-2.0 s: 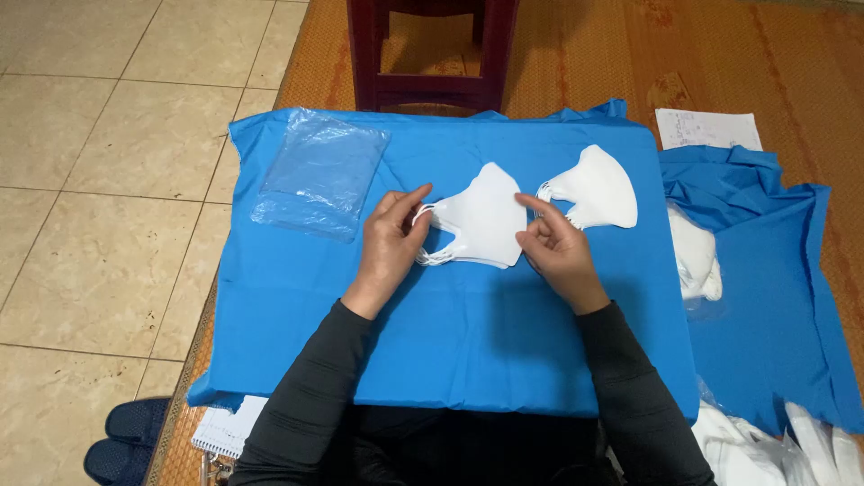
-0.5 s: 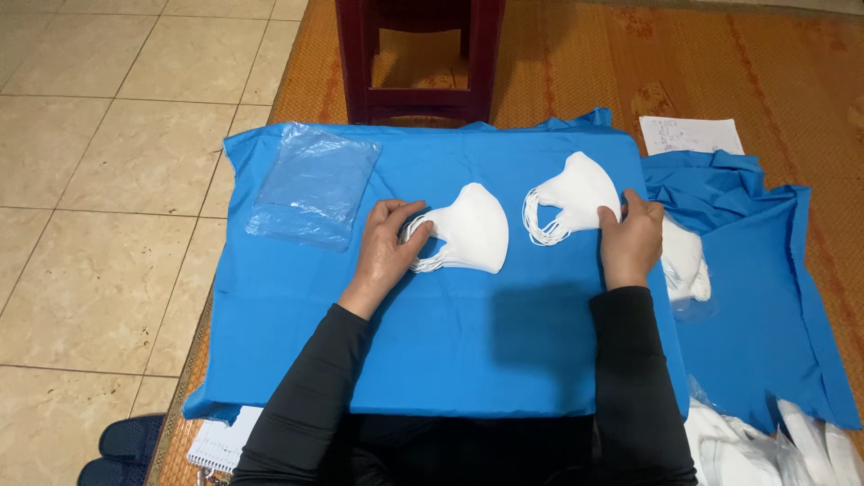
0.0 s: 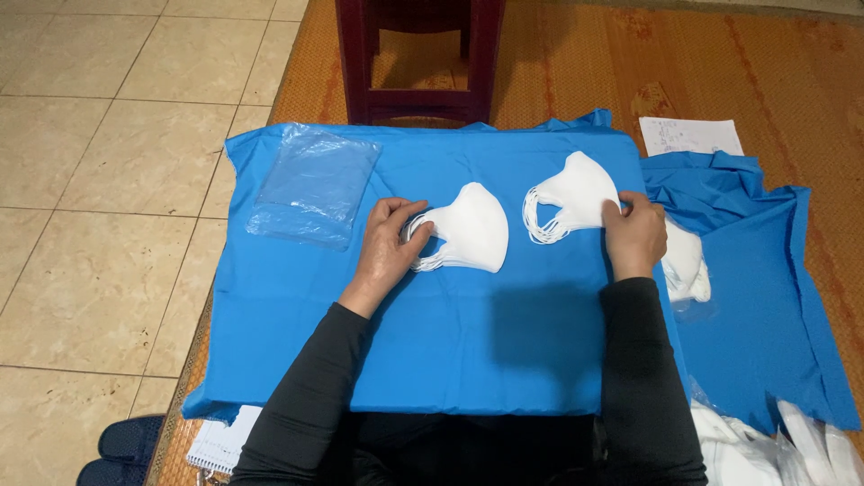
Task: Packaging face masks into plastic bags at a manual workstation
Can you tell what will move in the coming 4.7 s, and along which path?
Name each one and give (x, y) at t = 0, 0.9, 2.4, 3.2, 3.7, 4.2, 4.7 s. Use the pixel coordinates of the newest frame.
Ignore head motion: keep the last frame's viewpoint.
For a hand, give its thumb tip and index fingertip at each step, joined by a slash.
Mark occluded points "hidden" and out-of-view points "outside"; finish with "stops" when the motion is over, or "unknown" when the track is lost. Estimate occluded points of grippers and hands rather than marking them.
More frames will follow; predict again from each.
white face mask: (585, 189) (590, 188) (472, 223) stops
white face mask: hidden hidden (590, 188) (590, 188) (590, 188) (593, 188) (524, 188)
left hand: (429, 225)/(425, 204) (428, 226)/(424, 207) (414, 233)/(418, 209) (427, 224)/(410, 199) (426, 221)/(412, 200) (424, 222)/(412, 201) (443, 239)/(433, 183)
right hand: (611, 204)/(623, 200) (621, 203)/(630, 203) (500, 238)/(494, 219) (588, 202)/(594, 185) (607, 206)/(630, 191) (628, 201)/(636, 199) (569, 212)/(581, 186)

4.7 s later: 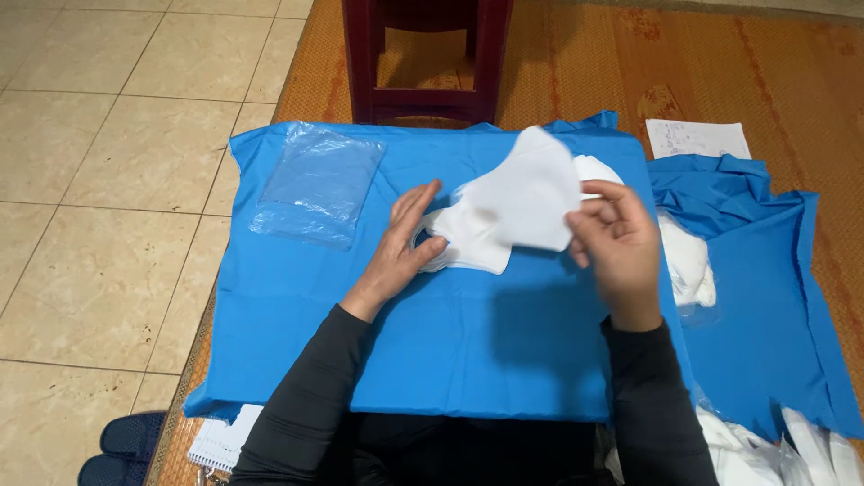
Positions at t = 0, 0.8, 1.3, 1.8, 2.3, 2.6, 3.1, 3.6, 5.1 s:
white face mask: (529, 192) (482, 222) (478, 227) (478, 227) (478, 227) (478, 227) (478, 227) hidden hidden
white face mask: (598, 173) (598, 173) (598, 173) (598, 173) (598, 173) (597, 193) (594, 192) (521, 208) (480, 226)
left hand: (447, 241)/(437, 184) (419, 226)/(420, 199) (420, 239)/(419, 211) (428, 234)/(417, 208) (430, 226)/(415, 204) (430, 226)/(415, 203) (434, 228)/(424, 201) (457, 251)/(444, 191) (419, 241)/(427, 215)
right hand: (574, 216)/(586, 189) (514, 241)/(511, 213) (506, 246)/(494, 228) (524, 237)/(522, 216) (612, 209)/(640, 189) (614, 210)/(638, 189) (624, 205)/(626, 193) (555, 228)/(556, 206) (506, 244)/(496, 226)

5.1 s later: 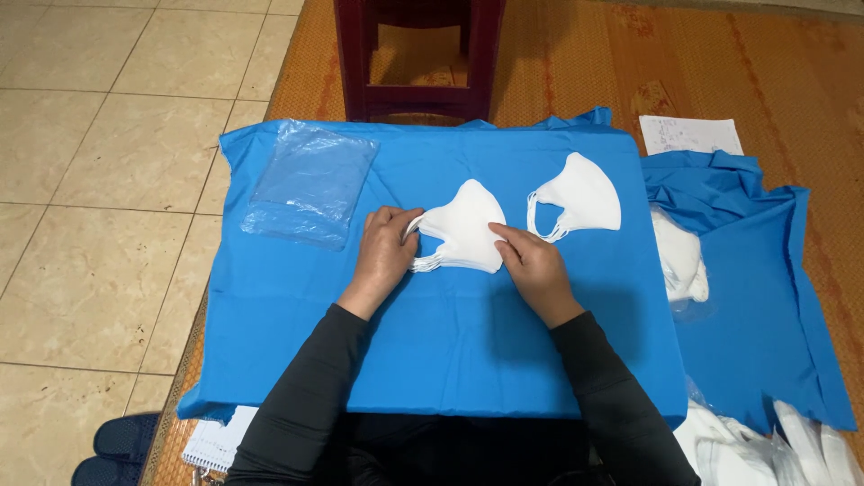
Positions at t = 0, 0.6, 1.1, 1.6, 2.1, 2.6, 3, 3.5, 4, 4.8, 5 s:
white face mask: (586, 193) (586, 193) (583, 189) (588, 189) (584, 191) (574, 178) (481, 210) (472, 221) stops
left hand: (413, 239)/(420, 214) (423, 229)/(418, 207) (422, 231)/(419, 207) (425, 229)/(418, 204) (425, 230)/(418, 203) (433, 223)/(427, 192) (429, 229)/(424, 186) (412, 229)/(417, 202) (409, 237)/(414, 209) (409, 203)/(414, 200) (412, 208)/(417, 202)
right hand: (499, 241)/(490, 224) (611, 203)/(630, 185) (606, 203)/(617, 189) (614, 205)/(627, 184) (617, 201)/(623, 199) (614, 192)/(622, 182) (523, 224)/(531, 192) (504, 230)/(496, 214) (501, 237)/(489, 228) (599, 211)/(627, 182) (600, 211)/(628, 185)

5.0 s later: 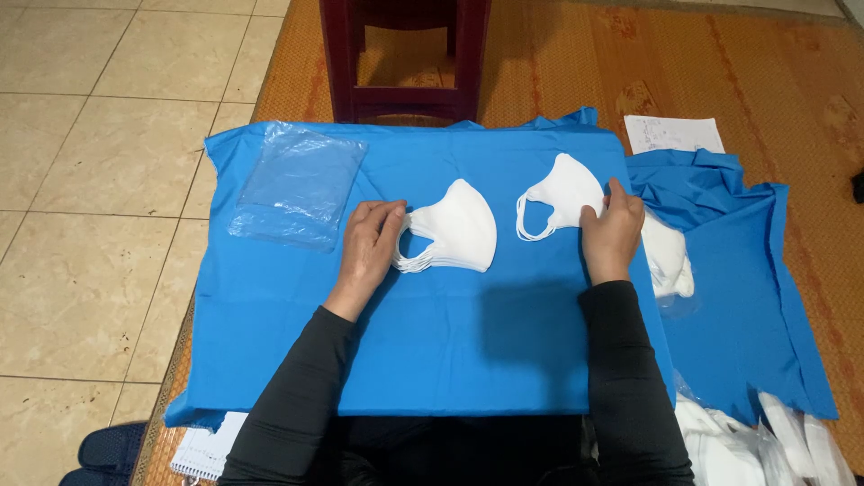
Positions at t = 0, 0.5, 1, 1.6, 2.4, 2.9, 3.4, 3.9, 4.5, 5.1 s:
white face mask: (571, 190) (572, 190) (573, 189) (573, 190) (463, 210) (462, 223) stops
left hand: (402, 209)/(407, 204) (384, 199)/(407, 203) (381, 198)/(404, 201) (385, 200)/(407, 200) (411, 223)/(408, 187) (407, 232)/(408, 208) (413, 234)/(402, 207) (398, 206)/(397, 199) stops
right hand: (588, 210)/(615, 184) (586, 209)/(605, 189) (601, 205)/(609, 198) (610, 199)/(613, 194) (499, 226)/(503, 193) (494, 233)/(478, 214) (501, 232)/(494, 213) (587, 208)/(616, 180) (594, 203)/(611, 179) (600, 200)/(609, 187)

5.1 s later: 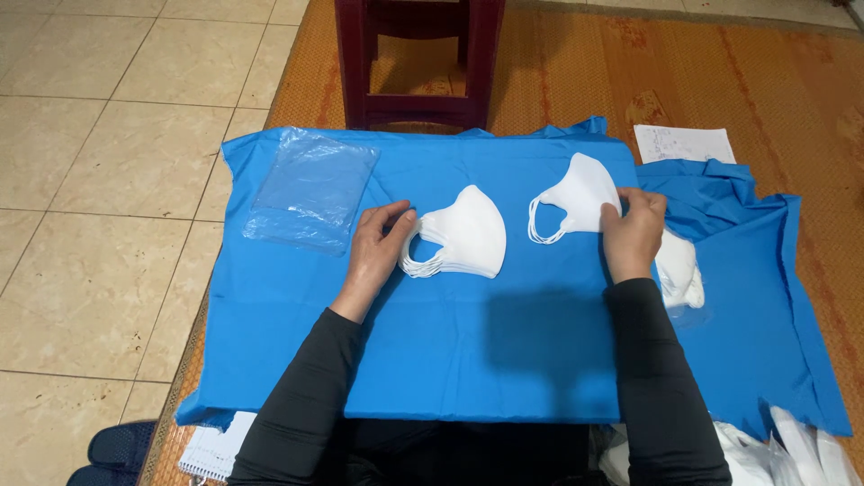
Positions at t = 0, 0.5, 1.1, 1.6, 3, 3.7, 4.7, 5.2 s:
white face mask: (587, 193) (558, 165) (486, 213) (478, 224) (474, 230) (474, 230) (474, 230) hidden
white face mask: hidden hidden (589, 198) (589, 198) (589, 198) (589, 198) (577, 173) (488, 209)
left hand: (413, 213)/(406, 204) (424, 224)/(424, 188) (421, 226)/(419, 195) (416, 229)/(419, 209) (418, 241)/(415, 217) (414, 210)/(406, 202) (422, 216)/(419, 195) (422, 227)/(418, 192)
right hand: (610, 208)/(619, 195) (586, 190)/(587, 178) (519, 232)/(527, 199) (510, 238)/(506, 214) (509, 241)/(505, 219) (603, 210)/(631, 185) (615, 177)/(613, 170) (522, 226)/(529, 193)

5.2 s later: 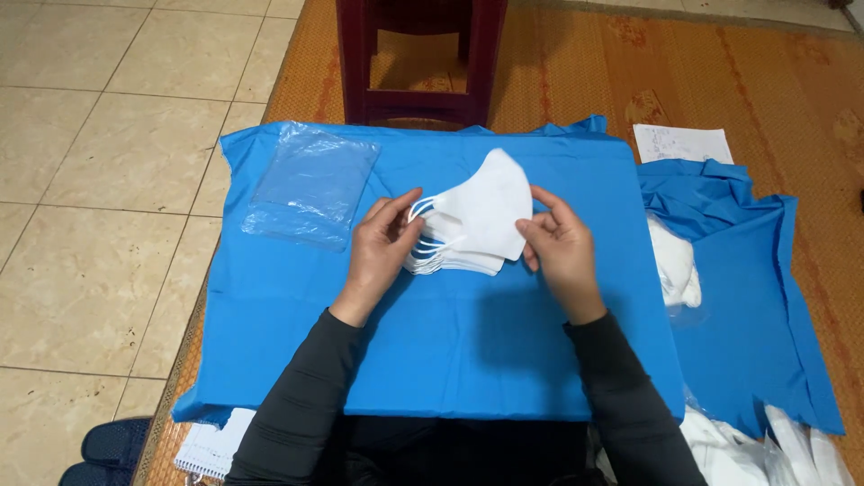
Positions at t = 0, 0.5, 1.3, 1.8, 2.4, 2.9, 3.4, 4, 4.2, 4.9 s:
white face mask: (487, 207) (476, 225) hidden hidden hidden hidden hidden hidden hidden hidden
stack of white face masks: (471, 247) (471, 247) (478, 229) (480, 229) (489, 226) (492, 222) (497, 223) stops
left hand: (420, 224)/(417, 189) (411, 233)/(417, 206) (466, 221)/(447, 199) (481, 228)/(454, 209) (473, 249)/(467, 214) (482, 245)/(473, 206) (485, 249)/(475, 209) (486, 249)/(476, 214) stops
right hand: (521, 224)/(528, 190) (501, 238)/(503, 209) (488, 246)/(514, 208) (488, 247)/(514, 207) (490, 249)/(506, 193) (490, 249)/(509, 194) (495, 255)/(517, 194) (494, 257)/(516, 196) (494, 258)/(520, 195) (518, 256)/(537, 186)

